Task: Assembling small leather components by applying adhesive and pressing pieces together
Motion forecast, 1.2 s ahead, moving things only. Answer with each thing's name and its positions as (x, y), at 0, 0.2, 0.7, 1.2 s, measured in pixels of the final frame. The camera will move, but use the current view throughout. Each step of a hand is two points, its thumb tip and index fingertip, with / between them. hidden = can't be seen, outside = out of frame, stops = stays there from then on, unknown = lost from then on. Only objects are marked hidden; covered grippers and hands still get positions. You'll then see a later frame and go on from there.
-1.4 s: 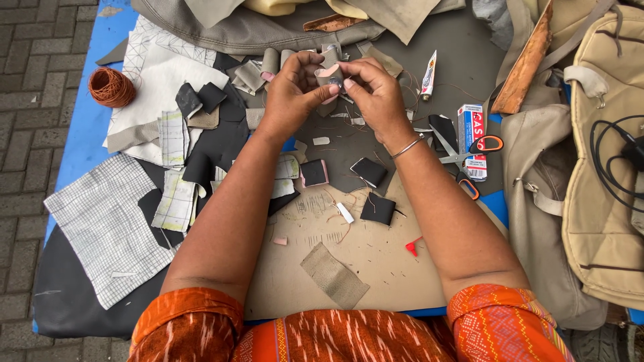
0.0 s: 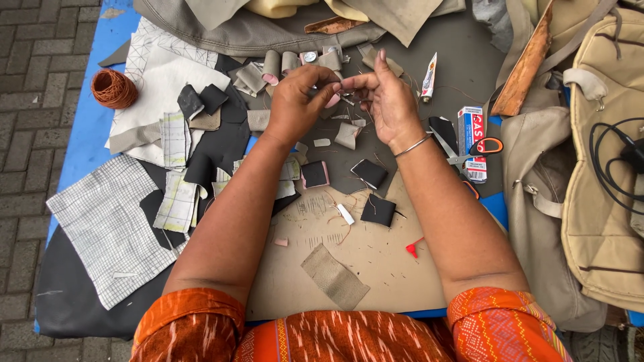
left hand: (337, 85)/(333, 83) (331, 78)/(329, 80) (327, 73)/(322, 76) (316, 69)/(314, 81)
right hand: (384, 52)/(345, 83) (379, 55)/(339, 80) (373, 58)/(336, 78) (385, 54)/(344, 66)

